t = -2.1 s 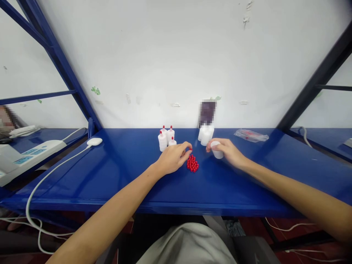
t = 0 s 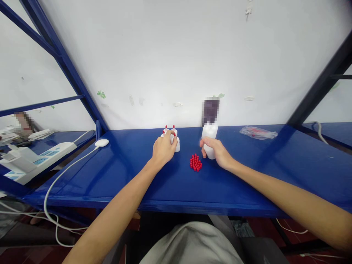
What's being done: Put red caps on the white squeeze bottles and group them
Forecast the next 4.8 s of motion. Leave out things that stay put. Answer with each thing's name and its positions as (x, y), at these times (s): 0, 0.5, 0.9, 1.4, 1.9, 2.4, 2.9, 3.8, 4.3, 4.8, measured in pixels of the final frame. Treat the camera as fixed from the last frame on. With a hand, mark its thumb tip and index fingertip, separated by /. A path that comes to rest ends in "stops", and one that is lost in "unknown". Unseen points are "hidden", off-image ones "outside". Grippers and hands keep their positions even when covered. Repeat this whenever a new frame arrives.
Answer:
white squeeze bottle: (210, 151) (208, 150) (206, 147) (203, 151) (203, 152) (169, 133) (175, 138) stops
small red cap: hidden hidden (193, 155) (196, 149) (183, 138) (170, 128) (172, 129) (175, 131) stops
left hand: (175, 138)/(175, 134) (190, 154)/(195, 153) (189, 154)/(194, 154) (194, 152)/(199, 148) (197, 155)/(200, 154) (174, 131)/(173, 131) (180, 140)/(181, 135) (196, 152)/(201, 150) (198, 155)/(199, 154) (196, 158)/(196, 159)
right hand: (204, 140)/(202, 148) (201, 140)/(202, 150) (201, 140)/(199, 144) (195, 149)/(201, 155) (195, 150)/(197, 157) (195, 151)/(205, 154) (203, 140)/(201, 151) (195, 149)/(199, 158) (195, 150)/(201, 157) (194, 153)/(201, 160)

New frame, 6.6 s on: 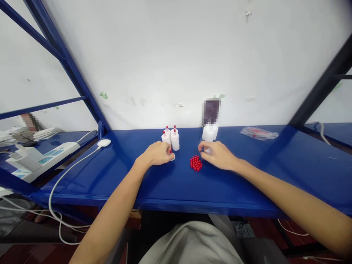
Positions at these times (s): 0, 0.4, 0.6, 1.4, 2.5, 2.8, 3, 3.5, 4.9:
small white squeeze bottle: (171, 155) (165, 152) stops
white squeeze bottle: hidden hidden hidden (209, 156) (210, 150) (216, 145) (214, 150) (213, 152) (207, 154)
small red cap: (170, 151) (168, 150) (168, 150) (163, 148) stops
left hand: (172, 155)/(167, 157) (169, 148)/(157, 154) (172, 143)/(160, 150) (196, 152)/(197, 150) (206, 240)/(208, 230) (199, 227)/(201, 216) (199, 224)/(200, 224) (201, 242)/(201, 240) (202, 149)/(204, 145)
right hand: (203, 154)/(200, 153) (200, 157)/(199, 158) (200, 157)/(199, 158) (196, 147)/(199, 153) (199, 147)/(203, 154) (202, 146)/(209, 150) (210, 142)/(209, 152) (208, 143)/(208, 156) (201, 146)/(199, 152)

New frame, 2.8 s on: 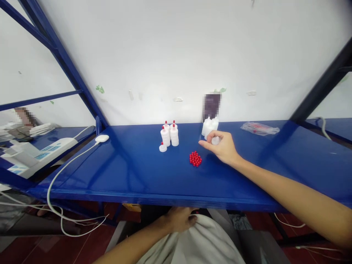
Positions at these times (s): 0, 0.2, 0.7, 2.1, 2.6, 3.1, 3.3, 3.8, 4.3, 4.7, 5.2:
white squeeze bottle: (216, 140) (214, 145) (212, 147) (206, 149) (209, 145) hidden hidden hidden hidden hidden hidden
left hand: (197, 220)/(199, 210) (197, 217)/(198, 217) (199, 234)/(198, 232) (201, 144)/(203, 140) (161, 138)/(160, 136) (167, 142)/(161, 143) (168, 141)/(162, 142) (168, 139)/(162, 141) (170, 148)/(173, 142) (176, 152)/(178, 147) (189, 142)/(190, 144)
right hand: (201, 141)/(209, 145) (210, 137)/(208, 147) (208, 138)/(207, 152) (200, 141)/(198, 147) (205, 140)/(202, 145) (201, 140)/(199, 146) (200, 141)/(199, 147) (199, 141)/(199, 149) (199, 141)/(198, 149) (197, 149)/(196, 152) (197, 151)/(194, 152)

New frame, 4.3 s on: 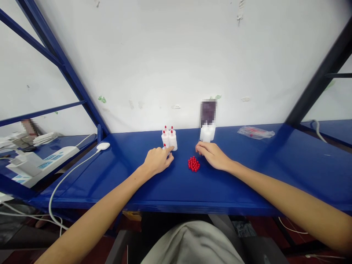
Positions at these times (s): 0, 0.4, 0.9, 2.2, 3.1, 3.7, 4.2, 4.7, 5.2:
white squeeze bottle: hidden hidden hidden (207, 156) (202, 156) (165, 141) stops
small red cap: hidden hidden hidden hidden hidden hidden hidden (190, 159) (196, 150)
left hand: (170, 154)/(173, 148) (176, 157)/(178, 153) (188, 148)/(189, 150) (194, 152)/(198, 145) (200, 158)/(202, 156) (166, 143)/(165, 141) (165, 143)/(164, 141) (187, 159)/(193, 157) (193, 154)/(196, 151)
right hand: (198, 147)/(198, 154) (196, 154)/(196, 157) (196, 157)/(194, 158) (195, 148)/(195, 150) (201, 156)/(193, 152) (198, 151)/(199, 149) (207, 146)/(201, 143) (198, 149)/(196, 148) (198, 154)/(194, 149)

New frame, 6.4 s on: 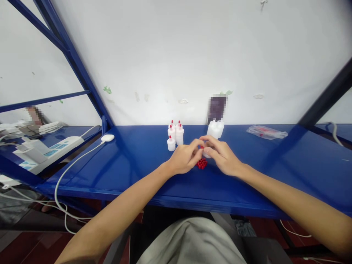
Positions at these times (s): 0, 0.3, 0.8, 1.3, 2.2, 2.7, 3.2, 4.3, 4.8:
white squeeze bottle: (207, 153) (169, 134) (170, 134) hidden hidden hidden hidden hidden hidden
white squeeze bottle: hidden hidden (214, 133) (214, 133) (213, 141) (213, 145) (208, 146) (207, 150) (171, 135)
small red cap: (201, 147) (165, 128) (169, 126) hidden hidden hidden hidden hidden hidden
small red cap: hidden hidden hidden hidden hidden (195, 156) (195, 149) (197, 149) (181, 137)
left hand: (199, 150)/(202, 147) (167, 131)/(166, 132) (169, 133)/(168, 134) (194, 155)/(193, 157) (192, 159)/(196, 155) (193, 160)/(194, 158) (195, 151)/(195, 150) (199, 153)/(203, 149) (174, 132)/(172, 134)
right hand: (204, 148)/(199, 144) (214, 139)/(208, 139) (233, 125)/(228, 123) (220, 121)/(222, 117) (209, 131)/(210, 128) (209, 135)/(209, 138) (202, 143)/(202, 143) (197, 148)/(202, 157) (198, 147)/(205, 151)

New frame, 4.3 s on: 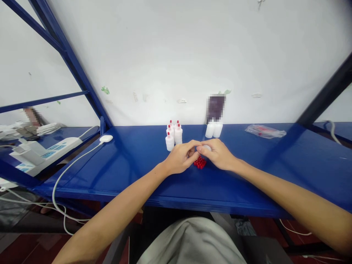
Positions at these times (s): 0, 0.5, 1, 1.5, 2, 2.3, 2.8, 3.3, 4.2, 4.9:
white squeeze bottle: (206, 150) (169, 135) (170, 133) (170, 134) (169, 134) hidden hidden hidden hidden hidden
white squeeze bottle: hidden (209, 145) (213, 140) (210, 138) (210, 139) (215, 145) (213, 144) (205, 147) (193, 149) hidden
small red cap: (196, 149) (180, 137) (167, 127) (169, 128) (168, 129) hidden hidden hidden hidden hidden
small red cap: hidden hidden hidden hidden hidden hidden (197, 155) (197, 143) (189, 143) hidden
left hand: (198, 153)/(202, 149) (172, 132)/(171, 134) (168, 133)/(167, 133) (169, 132)/(168, 131) (170, 133)/(168, 125) (190, 155)/(195, 153) (194, 156)/(198, 155) (195, 146)/(198, 144) (191, 148)/(190, 147) (191, 148)/(192, 146)
right hand: (195, 148)/(201, 157) (197, 147)/(204, 151) (210, 136)/(209, 140) (202, 140)/(203, 142) (203, 140)/(206, 146) (208, 139)/(211, 145) (203, 137)/(204, 139) (198, 147)/(202, 152) (198, 147)/(201, 152) (202, 154)/(199, 156)

